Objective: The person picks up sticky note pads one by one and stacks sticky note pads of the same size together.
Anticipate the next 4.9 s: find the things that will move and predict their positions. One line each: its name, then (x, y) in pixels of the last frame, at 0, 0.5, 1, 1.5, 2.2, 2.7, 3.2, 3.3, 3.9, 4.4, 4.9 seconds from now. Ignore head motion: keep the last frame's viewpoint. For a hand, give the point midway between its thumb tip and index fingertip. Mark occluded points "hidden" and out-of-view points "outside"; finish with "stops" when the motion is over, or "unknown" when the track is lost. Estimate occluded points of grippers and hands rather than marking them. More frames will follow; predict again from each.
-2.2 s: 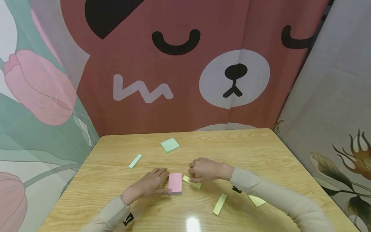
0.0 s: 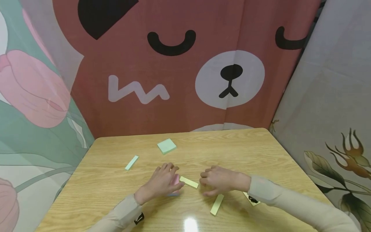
left hand: (182, 177) (186, 178) (191, 182) (194, 184) (196, 185) (197, 183) (198, 180) (197, 180) (194, 182) (191, 185) (189, 186)
right hand: (207, 192) (209, 198) (211, 205) (213, 208) (213, 208) (213, 209) (213, 209) (213, 209) (214, 210) (217, 208) (216, 206)

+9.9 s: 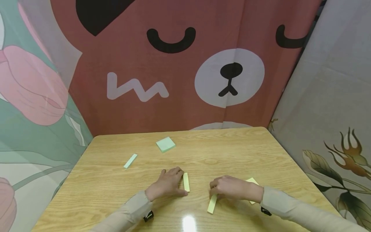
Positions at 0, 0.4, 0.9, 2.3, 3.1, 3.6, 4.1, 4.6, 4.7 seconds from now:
narrow yellow sticky note pad: (213, 202) (208, 200) (203, 193) (193, 180) (190, 182) (188, 181) stops
right hand: (216, 201) (213, 198) (210, 193) (201, 185) (194, 188) (192, 192) stops

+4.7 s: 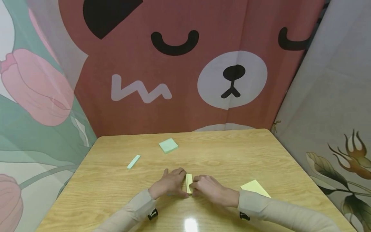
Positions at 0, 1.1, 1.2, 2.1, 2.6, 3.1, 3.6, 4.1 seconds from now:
left hand: (189, 186) (188, 187) (189, 187) (189, 187) (187, 182) (183, 174) (178, 170) (169, 167)
right hand: (193, 193) (192, 192) (192, 192) (194, 190) (199, 187) (205, 183) (211, 181) (215, 180)

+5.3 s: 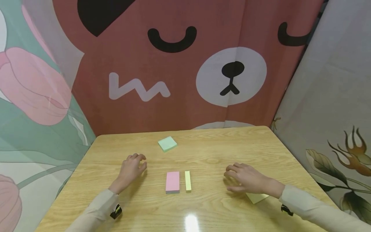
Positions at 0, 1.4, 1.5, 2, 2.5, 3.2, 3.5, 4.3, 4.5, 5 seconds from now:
square yellow sticky note pad: (256, 196) (256, 196) (256, 196) (256, 191) (257, 192) (254, 190) (255, 187) (252, 185) stops
left hand: (147, 162) (145, 161) (146, 160) (149, 157) (153, 156) (160, 149) (162, 148) stops
right hand: (227, 182) (241, 192) (242, 192) (245, 195) (250, 195) stops

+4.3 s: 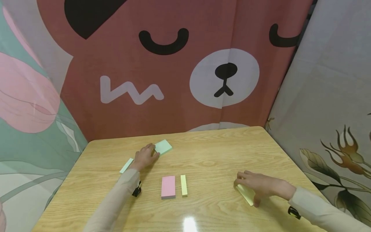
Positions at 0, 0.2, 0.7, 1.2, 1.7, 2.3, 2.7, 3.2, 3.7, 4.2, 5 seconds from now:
square yellow sticky note pad: (248, 193) (248, 194) (248, 193) (250, 193) (251, 193) (247, 192) (244, 190) (236, 188) (229, 187) (222, 186) (210, 185)
right hand: (246, 198) (246, 198) (246, 198) (248, 197) (248, 197) (245, 194) (239, 191) (233, 187) (226, 187) (219, 186) (208, 186)

